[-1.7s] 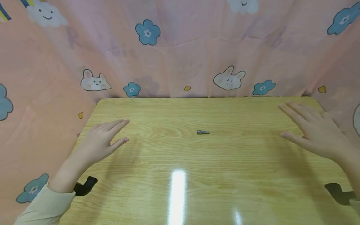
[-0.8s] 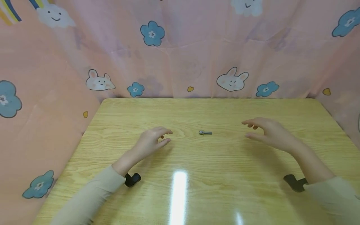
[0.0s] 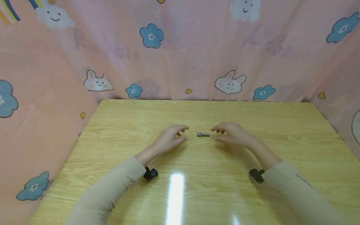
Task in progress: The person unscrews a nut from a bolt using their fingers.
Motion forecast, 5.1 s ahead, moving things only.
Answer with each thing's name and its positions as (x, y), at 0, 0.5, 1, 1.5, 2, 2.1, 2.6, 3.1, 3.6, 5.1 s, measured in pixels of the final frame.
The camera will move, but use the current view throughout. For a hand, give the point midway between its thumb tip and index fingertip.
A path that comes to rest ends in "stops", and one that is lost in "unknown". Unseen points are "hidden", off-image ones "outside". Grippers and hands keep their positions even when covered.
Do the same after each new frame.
left hand: (193, 133) (200, 134) (204, 132) (205, 135) (205, 135) (206, 135) (208, 136) (208, 139) (207, 140) (205, 142)
right hand: (218, 134) (210, 134) (206, 135) (205, 136) (206, 136) (206, 136) (207, 133) (208, 136) stops

